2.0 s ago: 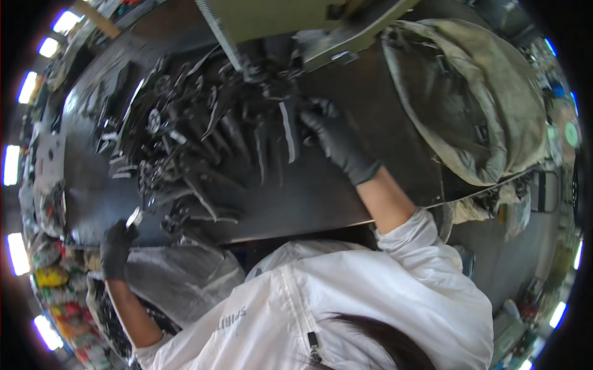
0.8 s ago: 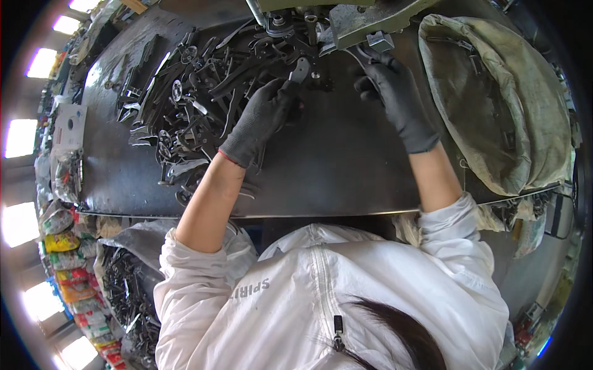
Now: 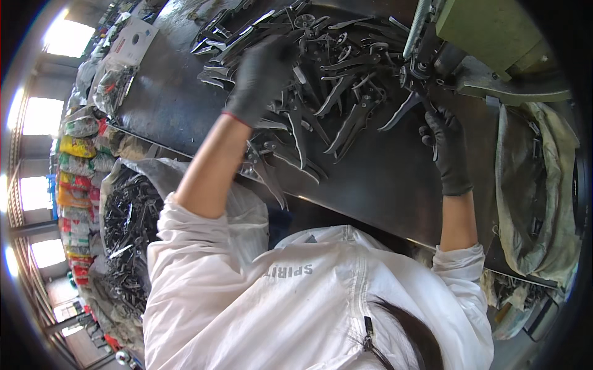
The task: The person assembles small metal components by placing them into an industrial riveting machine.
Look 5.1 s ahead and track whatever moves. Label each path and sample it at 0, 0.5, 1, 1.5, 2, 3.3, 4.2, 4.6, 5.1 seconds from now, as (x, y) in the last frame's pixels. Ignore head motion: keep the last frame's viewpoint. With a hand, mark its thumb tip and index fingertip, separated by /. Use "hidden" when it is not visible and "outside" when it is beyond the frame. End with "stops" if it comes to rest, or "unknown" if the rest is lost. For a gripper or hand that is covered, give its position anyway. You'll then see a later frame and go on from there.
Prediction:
locking pliers body: (420, 92) (422, 89) (373, 86) (334, 114) hidden hidden hidden hidden hidden
locking pliers body: hidden hidden hidden hidden (485, 116) (427, 92) hidden hidden hidden
locking pliers body: hidden hidden hidden hidden hidden hidden hidden (536, 144) (532, 173)
steel pliers handle: (400, 113) (411, 123) (370, 115) (387, 159) (387, 159) hidden hidden hidden hidden
steel pliers handle: hidden hidden hidden hidden (411, 125) (405, 116) hidden hidden hidden
steel pliers handle: hidden hidden hidden hidden hidden hidden (409, 99) (394, 104) (396, 102)
left hand: (297, 50)/(294, 46) (234, 92)/(234, 97) (182, 89)/(189, 80) (197, 65)/(201, 50) (407, 132)/(411, 127) (240, 69)/(236, 61) (403, 109)/(402, 103) (390, 114)/(389, 107) (390, 111)/(386, 108)
right hand: (430, 113)/(427, 108) (434, 116)/(430, 110) (414, 112)/(410, 105) (541, 229)/(550, 220) (486, 137)/(487, 120) (435, 110)/(430, 107) (535, 148)/(534, 152) (540, 136)/(546, 136) (523, 165)/(529, 147)

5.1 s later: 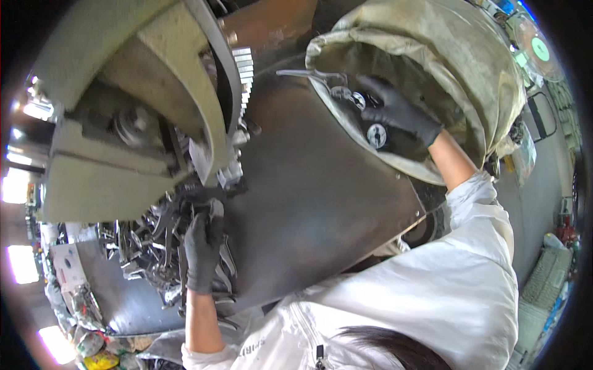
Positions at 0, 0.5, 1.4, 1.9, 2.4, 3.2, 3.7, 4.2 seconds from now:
locking pliers body: (373, 116) (332, 113) (181, 242) (162, 262) (173, 249) (173, 251) (177, 267) (177, 267)
locking pliers body: (326, 81) (326, 94) (321, 115) (321, 115) (321, 115) (321, 115) (302, 102) (246, 187)
steel pliers handle: (215, 210) (220, 217) (208, 204) (206, 210) (213, 230) (227, 233) (216, 261) (216, 261)
steel pliers handle: hidden hidden hidden hidden hidden (127, 288) (187, 241) (202, 212)
left hand: (217, 224)/(214, 222) (217, 228)/(220, 223) (212, 202)/(216, 198) (213, 199)/(218, 199) (177, 216)/(176, 209) (137, 290)/(127, 284) (191, 255)/(200, 243) (210, 218)/(213, 208)
right hand: (369, 108)/(359, 85) (369, 109)/(363, 95) (228, 195)/(224, 181) (225, 201)/(223, 193) (230, 202)/(231, 195) (237, 204)/(236, 198) (318, 136)/(318, 119) (256, 181)/(255, 174)

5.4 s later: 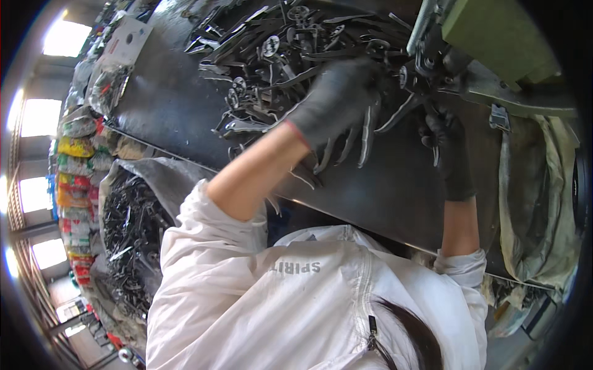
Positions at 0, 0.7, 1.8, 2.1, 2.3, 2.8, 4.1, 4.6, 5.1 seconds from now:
locking pliers body: (422, 95) (423, 101) (376, 148) stops
locking pliers body: hidden hidden (465, 104) (451, 104) (437, 101) (425, 96) (432, 101) (428, 97) (431, 102)
steel pliers handle: (397, 115) (409, 134) (395, 157) stops
steel pliers handle: hidden (210, 69) (411, 101) (421, 94) (418, 92) (411, 94) (417, 93) (409, 95) (417, 91)
left hand: (379, 85)/(376, 75) (222, 84)/(214, 77) (405, 129)/(402, 119) (415, 98)/(418, 96) (415, 99)/(420, 99) (412, 98)/(412, 101) (414, 97)/(412, 100) (408, 97)/(405, 99) (414, 100)/(417, 106)
right hand: (428, 117)/(424, 108) (430, 123)/(427, 112) (465, 111)/(463, 102) (455, 108)/(448, 99) (438, 106)/(432, 97) (435, 112)/(430, 101) (437, 109)/(435, 99) (434, 115)/(431, 101) (431, 114)/(432, 102)

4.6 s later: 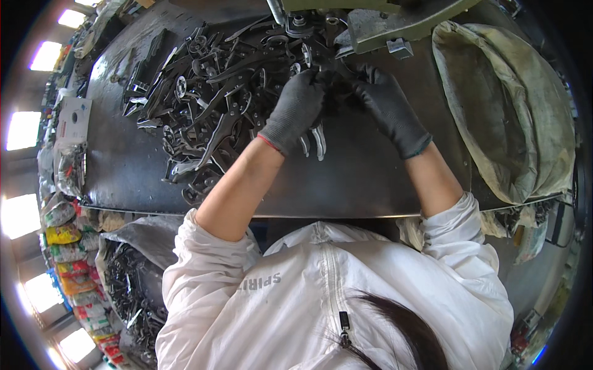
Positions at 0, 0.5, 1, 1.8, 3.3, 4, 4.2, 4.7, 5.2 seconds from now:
locking pliers body: (339, 70) (344, 74) (339, 78) (339, 79) (291, 107) hidden hidden hidden hidden
steel pliers handle: (324, 76) (325, 70) (322, 78) (336, 108) (298, 143) hidden hidden hidden hidden
bunch of locking pliers: hidden hidden hidden hidden (251, 138) (262, 124) (248, 124) (260, 113) (276, 122)
left hand: (323, 79)/(323, 82) (324, 79)/(333, 83) (316, 88)/(321, 89) (307, 85)/(314, 89) (222, 180)/(177, 179) (229, 153)/(181, 144) (223, 145)/(200, 134) (242, 151)/(207, 121) (241, 171)/(220, 127)
right hand: (351, 85)/(346, 73) (348, 85)/(347, 73) (339, 86)/(337, 82) (345, 91)/(341, 89) (290, 109)/(286, 99) (303, 111)/(299, 102) (284, 124)/(276, 115) (288, 119)/(284, 105) (317, 131)/(310, 117)

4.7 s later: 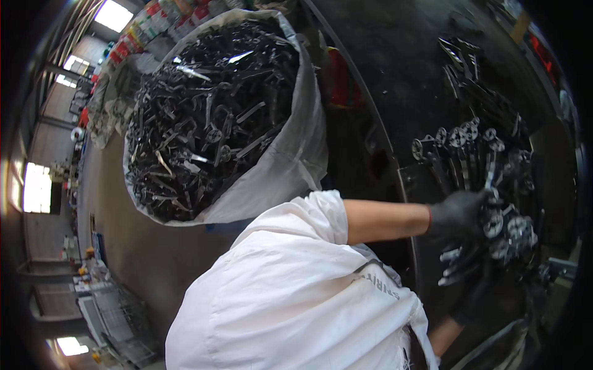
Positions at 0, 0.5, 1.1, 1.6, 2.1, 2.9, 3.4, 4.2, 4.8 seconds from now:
bunch of locking pliers: (496, 239) (491, 256) (483, 276) (463, 281) outside hidden hidden hidden hidden
bunch of locking pliers: (459, 153) (459, 153) (459, 153) (459, 153) (459, 153) (459, 153) (459, 153) (489, 168) (469, 137)
left hand: (481, 242)/(494, 194) (479, 259)/(500, 226) (451, 299)/(477, 276) (446, 300)/(489, 239) (143, 28)/(153, 16) (385, 116)/(384, 99) (427, 178)/(431, 161) (464, 148)/(445, 102) (471, 150)/(467, 131)
right hand: (492, 262)/(495, 250) (481, 281)/(486, 269) (458, 264)/(473, 249) (352, 144)/(353, 117) (166, 14)/outside (486, 245)/(497, 227) (484, 244)/(507, 258) (502, 201)/(524, 187) (477, 164)/(490, 152)

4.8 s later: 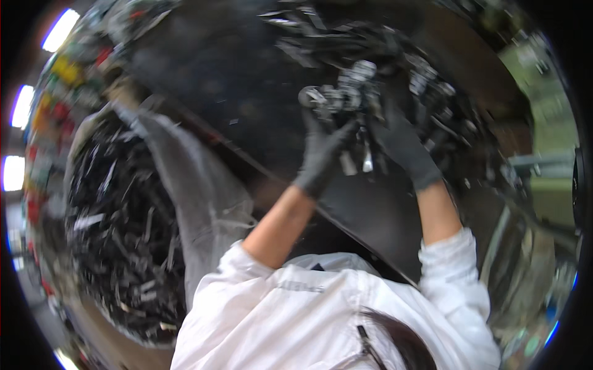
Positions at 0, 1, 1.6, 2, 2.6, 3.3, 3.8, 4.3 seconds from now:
bunch of locking pliers: (435, 102) (435, 102) (435, 102) (435, 102) (438, 119) (447, 98) (416, 124) (159, 167)
left hand: (356, 123)/(342, 102) (131, 162)/(135, 150) (349, 161)/(347, 139) (424, 109)/(418, 103) (440, 82)/(441, 79) (455, 97)/(454, 85) (417, 143)/(419, 123) (135, 214)/(137, 205)
right hand: (374, 123)/(380, 98) (170, 192)/(160, 174) (407, 240)/(408, 221) (466, 221)/(479, 206) (459, 148)/(457, 140) (454, 106)/(455, 101) (425, 161)/(424, 150) (143, 205)/(141, 187)

